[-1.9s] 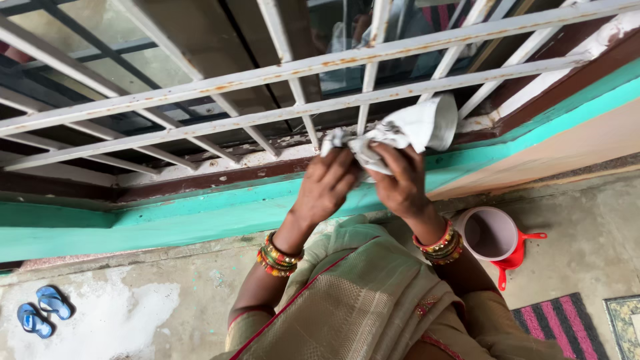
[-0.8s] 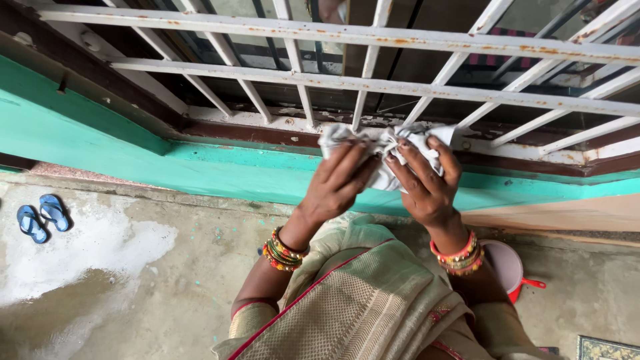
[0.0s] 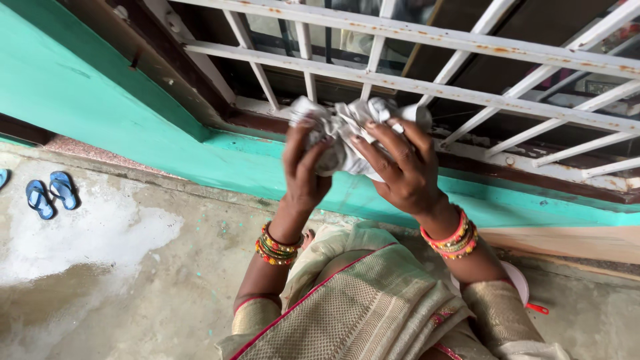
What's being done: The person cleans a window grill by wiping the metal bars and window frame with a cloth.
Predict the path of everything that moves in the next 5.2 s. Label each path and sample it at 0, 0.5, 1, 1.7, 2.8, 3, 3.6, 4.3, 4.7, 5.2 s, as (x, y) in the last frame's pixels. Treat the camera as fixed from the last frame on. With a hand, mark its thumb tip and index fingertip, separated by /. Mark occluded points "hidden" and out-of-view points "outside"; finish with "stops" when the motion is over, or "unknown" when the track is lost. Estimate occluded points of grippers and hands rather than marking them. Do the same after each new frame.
white cleaning cloth: (350, 135) (283, 88) (340, 147) (542, 135) (552, 190) (633, 189) (543, 215) (434, 194) (499, 223) (361, 182)
left hand: (336, 148)/(331, 134) (273, 111)/(268, 101) (321, 172)/(328, 159) (498, 167)/(521, 161) (516, 208)/(545, 204) (569, 202)/(618, 200) (506, 240)/(530, 234) (408, 216)/(417, 207) (446, 237)/(476, 233) (338, 195)/(341, 195)
right hand: (372, 151)/(357, 137) (297, 119)/(279, 105) (355, 179)/(344, 166) (535, 154)/(538, 150) (555, 215)/(570, 197) (634, 207)/outside (527, 234)/(560, 233) (434, 211)/(441, 209) (499, 242)/(509, 244) (371, 206)/(377, 200)

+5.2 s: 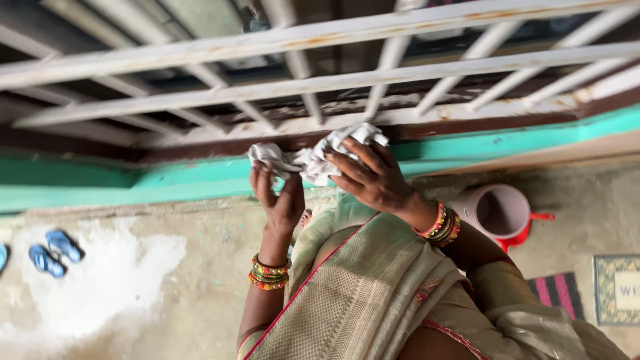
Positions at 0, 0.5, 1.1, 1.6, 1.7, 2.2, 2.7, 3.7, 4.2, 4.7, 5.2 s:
white cleaning cloth: (316, 158) (182, 157) (229, 138) (34, 54) (57, 60) (221, 91) (303, 59) outside (582, 82) (568, 103) (515, 95)
left hand: (301, 177)/(300, 178) (184, 183)/(160, 163) (224, 169)/(214, 156) (62, 93)/(5, 50) (79, 101)/(35, 61) (209, 137)/(197, 122) (289, 104)/(292, 99) (605, 84)/outside (537, 131)/(578, 106) (515, 149)/(551, 129) (471, 133)/(504, 108)
right hand: (334, 179)/(336, 173) (208, 186)/(196, 174) (240, 177)/(234, 168) (107, 99)/(71, 69) (116, 106)/(78, 78) (225, 159)/(214, 146) (314, 114)/(310, 105) outside (576, 111)/(581, 107) (561, 130)/(578, 130) (513, 125)/(518, 105)

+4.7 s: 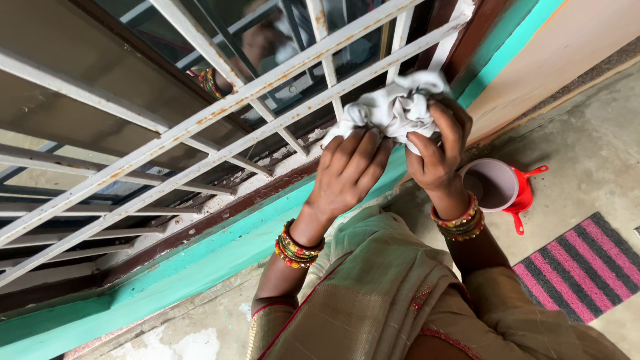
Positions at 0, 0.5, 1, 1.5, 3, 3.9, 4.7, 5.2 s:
white cleaning cloth: (392, 112) (357, 120) (298, 119) (291, 149) (234, 184) (146, 224) (87, 243) (144, 253)
left hand: (374, 162)/(385, 139) (342, 161)/(348, 136) (284, 150)/(281, 142) (285, 182)/(284, 167) (230, 214)/(224, 198) (153, 241)/(138, 234) (107, 262)/(75, 258) (148, 268)/(131, 259)
right hand: (408, 130)/(411, 128) (376, 139)/(364, 126) (322, 135)/(310, 130) (317, 167)/(302, 161) (247, 199)/(232, 200) (176, 233)/(147, 241) (111, 267)/(68, 285) (166, 266)/(129, 271)

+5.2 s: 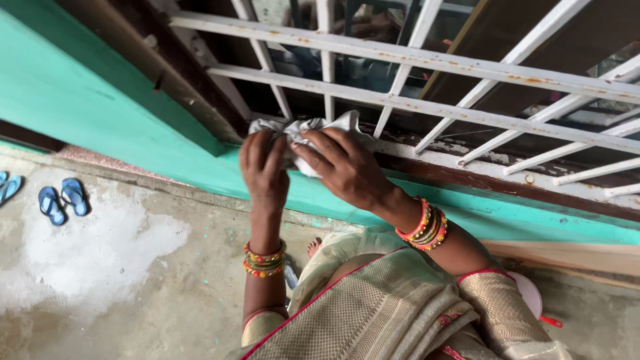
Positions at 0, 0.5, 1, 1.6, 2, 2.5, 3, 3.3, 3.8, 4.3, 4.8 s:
white cleaning cloth: (302, 138) (316, 159) (455, 218) (545, 253) outside outside outside outside outside (557, 161) (490, 128)
left hand: (279, 150)/(280, 133) (296, 176)/(299, 162) (424, 239)/(444, 226) (510, 267)/(546, 264) (578, 257)/(626, 261) outside outside (633, 198)/outside (621, 217)/outside (502, 171)/(521, 172) (445, 147)/(458, 124)
right hand: (316, 163)/(296, 143) (331, 196)/(322, 181) (443, 249)/(459, 242) (536, 279)/(544, 275) (629, 261)/outside outside outside outside outside (554, 182)/(583, 164) (491, 156)/(507, 136)

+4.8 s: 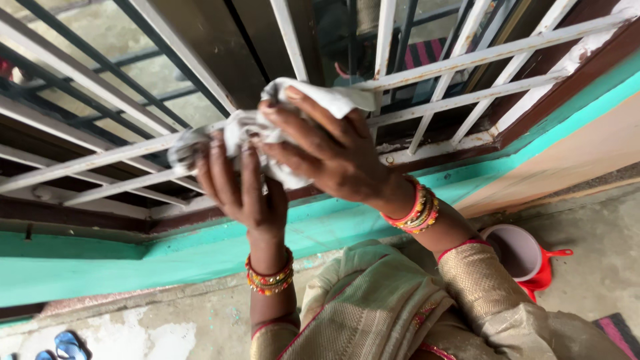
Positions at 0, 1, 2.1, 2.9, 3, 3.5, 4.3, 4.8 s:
white cleaning cloth: (265, 135) (433, 114) (278, 177) (227, 190) (187, 199) (55, 220) (222, 220) (275, 210)
left hand: (256, 161)/(244, 143) (404, 154)/(421, 130) (273, 196)/(269, 190) (220, 203)/(214, 193) (184, 216)/(173, 206) (57, 261)/(20, 248) (227, 237)/(218, 231) (272, 220)/(270, 212)
right hand: (279, 154)/(262, 139) (436, 131)/(450, 113) (295, 206)/(290, 195) (248, 198)/(239, 191) (209, 210)/(197, 197) (63, 250)/(13, 234) (235, 249)/(213, 244) (289, 224)/(283, 214)

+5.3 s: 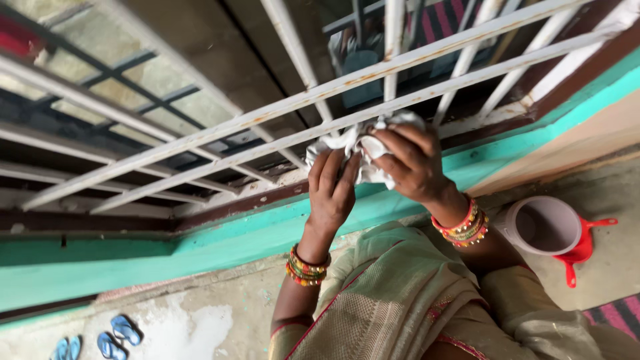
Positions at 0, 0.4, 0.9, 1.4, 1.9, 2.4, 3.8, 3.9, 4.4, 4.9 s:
white cleaning cloth: (364, 148) (395, 134) (428, 138) (457, 140) (528, 117) (542, 96) (438, 33) (429, 42) (381, 64) (327, 155)
left hand: (343, 166)/(358, 154) (365, 161)/(380, 152) (395, 166)/(419, 151) (433, 165)/(458, 144) (487, 153)/(519, 128) (505, 140)/(536, 115) (406, 72)/(417, 48) (394, 80)/(403, 55) (346, 112)/(353, 89) (314, 175)/(312, 170)
right hand: (367, 158)/(369, 148) (401, 144)/(413, 139) (434, 146)/(442, 134) (464, 151)/(469, 134) (517, 131)/(530, 116) (542, 114)/(568, 98) (437, 58)/(450, 22) (424, 55)/(422, 35) (395, 87)/(397, 55) (347, 187)/(366, 179)

